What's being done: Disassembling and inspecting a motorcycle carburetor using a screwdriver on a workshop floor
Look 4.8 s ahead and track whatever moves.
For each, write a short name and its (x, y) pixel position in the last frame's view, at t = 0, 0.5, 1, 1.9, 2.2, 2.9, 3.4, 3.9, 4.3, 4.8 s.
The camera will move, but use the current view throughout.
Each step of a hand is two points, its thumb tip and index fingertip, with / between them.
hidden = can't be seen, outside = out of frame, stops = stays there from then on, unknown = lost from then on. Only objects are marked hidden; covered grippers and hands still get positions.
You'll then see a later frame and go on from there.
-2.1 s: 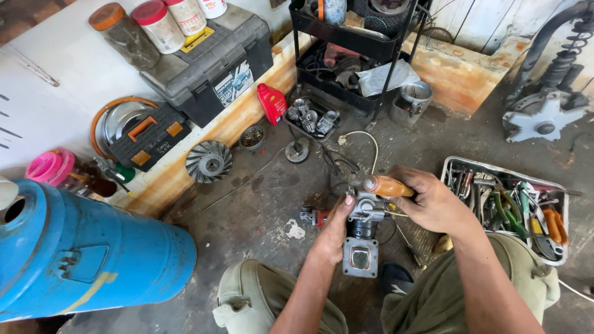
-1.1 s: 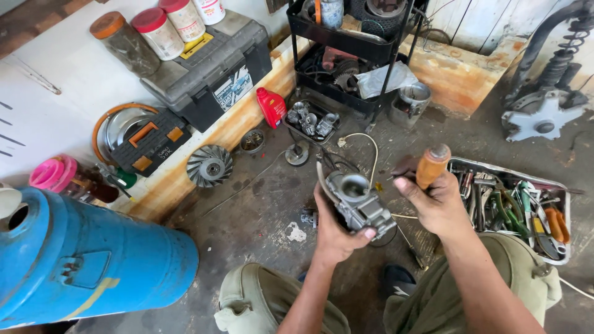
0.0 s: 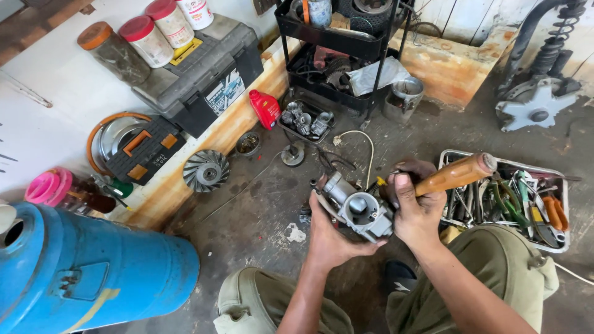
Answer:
metal carburetor body with square flange: (354, 208) (350, 206) (346, 204) (329, 199) (321, 200) (334, 201) (335, 201) (336, 203) (314, 194) (278, 197)
screwdriver with orange wooden handle: (436, 181) (443, 173) (444, 170) (412, 175) (384, 183) (396, 202) (391, 204) (388, 204) (385, 184) (337, 220)
metal carburetor float bowl: (379, 225) (372, 223) (340, 209) (330, 202) (332, 206) (351, 216) (353, 216) (355, 218) (323, 200) (280, 195)
left hand: (381, 249)/(321, 181) (385, 243)/(321, 182) (321, 208)/(321, 181) (335, 215)/(302, 186) (340, 214)/(293, 188) (369, 229)/(299, 187) (371, 232)/(298, 188) (373, 231)/(298, 189) (344, 206)/(281, 183) (288, 188)/(244, 198)
right hand: (403, 176)/(402, 169) (395, 175)/(392, 169) (396, 176)/(395, 167) (382, 190)/(376, 180) (364, 201)/(357, 190) (372, 212)/(370, 207) (372, 209)/(374, 212) (371, 206)/(374, 209) (376, 193)/(375, 187) (354, 240)/(354, 232)

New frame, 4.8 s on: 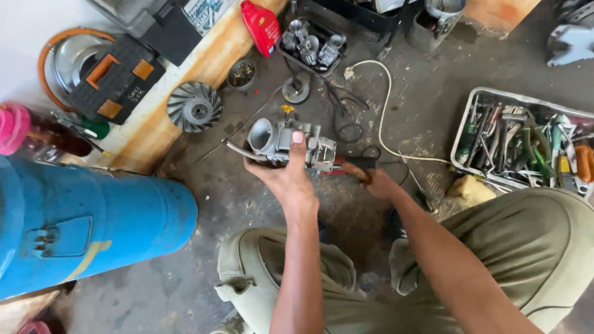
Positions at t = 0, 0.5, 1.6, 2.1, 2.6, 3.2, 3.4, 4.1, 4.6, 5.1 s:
metal carburetor body with square flange: (291, 145) (295, 144) (331, 163) (360, 159) (356, 158) (358, 167) (360, 167) (356, 166) (366, 171) (362, 168)
screwdriver with orange wooden handle: (362, 174) (347, 187) (378, 226) stops
metal carburetor float bowl: (293, 142) (296, 141) (317, 152) (355, 154) (366, 157) (421, 165) (413, 179) (412, 189) (416, 195) (421, 189)
left hand: (304, 134)/(248, 143) (307, 132)/(253, 143) (294, 145)/(291, 140) (297, 159)/(339, 124) (316, 147)/(318, 140) (299, 153)/(331, 132) (299, 154)/(335, 136) (300, 153)/(331, 134) (311, 149)/(334, 135) (307, 151)/(334, 138)
right hand: (366, 186)/(366, 177) (350, 200)/(351, 191) (392, 138)/(396, 132) (361, 195)/(378, 127) (351, 181)/(374, 130) (425, 190)/(408, 137) (428, 200)/(397, 153) (417, 211)/(387, 165) (422, 220)/(387, 175) (427, 207)/(391, 170)

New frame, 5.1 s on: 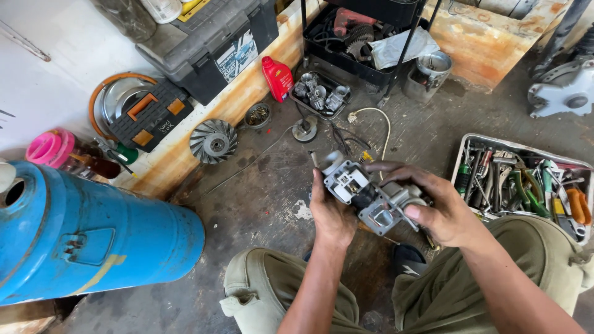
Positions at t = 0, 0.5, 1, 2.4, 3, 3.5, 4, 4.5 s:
metal carburetor float bowl: (405, 199) (401, 204) (397, 206) (398, 208) (398, 206) (398, 206) (398, 205) (398, 186)
left hand: (311, 174)/(334, 165) (306, 172)/(336, 161) (303, 171)/(337, 164) (305, 171)/(331, 162) (306, 172)/(333, 163) (306, 170)/(326, 156) stops
right hand: (410, 213)/(381, 186) (409, 217)/(381, 193) (401, 220)/(376, 197) (409, 221)/(374, 197) (403, 218)/(374, 195) (408, 217)/(376, 195) (404, 216)/(374, 195) (407, 202)/(386, 168)

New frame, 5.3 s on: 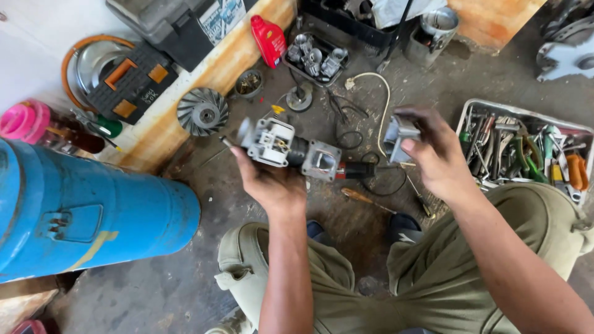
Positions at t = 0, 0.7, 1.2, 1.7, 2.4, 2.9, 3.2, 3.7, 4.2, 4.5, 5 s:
metal carburetor body with square flange: (291, 150) (278, 145) (284, 145) (289, 147) (293, 152) (292, 154) (295, 154) (305, 153) (322, 167) (328, 172) (347, 176)
metal carburetor float bowl: (402, 139) (326, 189) (321, 196) (326, 209) stops
left hand: (230, 152)/(244, 126) (221, 149)/(236, 129) (230, 149)/(244, 131) (237, 147)/(250, 130) (242, 152)/(253, 136) (242, 153)/(253, 143) (246, 152)/(257, 143) (258, 144)/(267, 135) (272, 139)/(298, 131) (282, 144)/(317, 139) (293, 140)/(334, 143)
right hand: (400, 149)/(395, 117) (322, 194)/(323, 180) (312, 207)/(324, 191) (327, 209)/(337, 186) (342, 209)/(348, 199) (342, 207)/(347, 199) (342, 211)/(347, 200) (342, 186)/(359, 175) (388, 86)/(395, 86) (401, 120)/(399, 126) (411, 128)/(401, 129)

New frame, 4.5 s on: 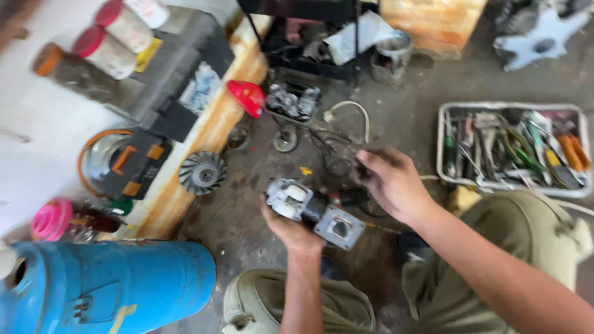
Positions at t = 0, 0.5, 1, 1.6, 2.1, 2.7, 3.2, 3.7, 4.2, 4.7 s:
metal carburetor body with square flange: (309, 210) (326, 210) (327, 209) (324, 210) (323, 208) (322, 209) (319, 206) (293, 198) stops
screwdriver with orange wooden handle: (373, 225) (373, 225) hidden hidden hidden hidden hidden hidden (384, 227) (391, 215)
left hand: (261, 193)/(292, 182) (270, 187)/(309, 181) (274, 188)/(308, 179) (270, 183)/(304, 175) (271, 187)/(306, 180) (270, 186)/(305, 180) (268, 186)/(298, 177) (241, 191)/(263, 178) (241, 191)/(265, 179) (241, 193)/(267, 180)
right hand: (359, 151)/(360, 156) (368, 157)/(361, 160) (348, 192)/(341, 188) (343, 202)/(336, 196) (342, 203)/(336, 197) (340, 202)/(334, 196) (341, 194)/(339, 189) (344, 214)/(345, 209) (348, 231)/(349, 225) (368, 212)/(370, 206)

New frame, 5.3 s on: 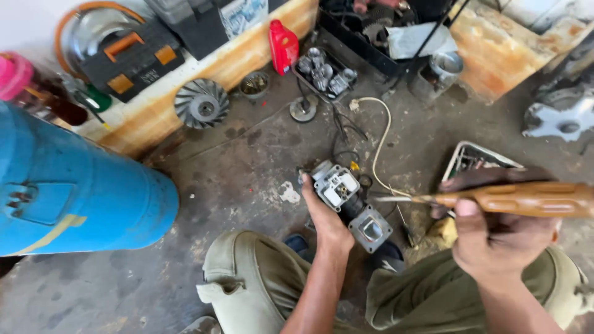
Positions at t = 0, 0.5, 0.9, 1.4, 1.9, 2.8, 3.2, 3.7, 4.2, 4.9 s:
metal carburetor body with square flange: (348, 201) (357, 198) (359, 197) (356, 194) (355, 195) (366, 202) (370, 204) (373, 207) (377, 212) (371, 210)
screwdriver with orange wooden handle: (497, 199) (453, 208) (444, 212) (441, 222) (452, 236) (458, 242) (462, 242) (463, 234) (447, 204) (432, 199)
left hand: (304, 178)/(333, 171) (314, 178)/(337, 166) (317, 178)/(316, 181) (316, 181)/(309, 181) (325, 190)/(309, 172) (329, 199)/(332, 184) (329, 196)/(327, 183) (335, 189)/(340, 176) (334, 189)/(353, 179) (328, 190)/(346, 180)
right hand: (461, 201)/(506, 181) (426, 202)/(471, 192) (416, 208)/(464, 196) (425, 224)/(463, 206) (452, 240)/(456, 233) (440, 242)/(446, 244) (448, 246)/(452, 242) (454, 247)/(453, 247) (423, 209)/(452, 187) (413, 211)/(436, 183)

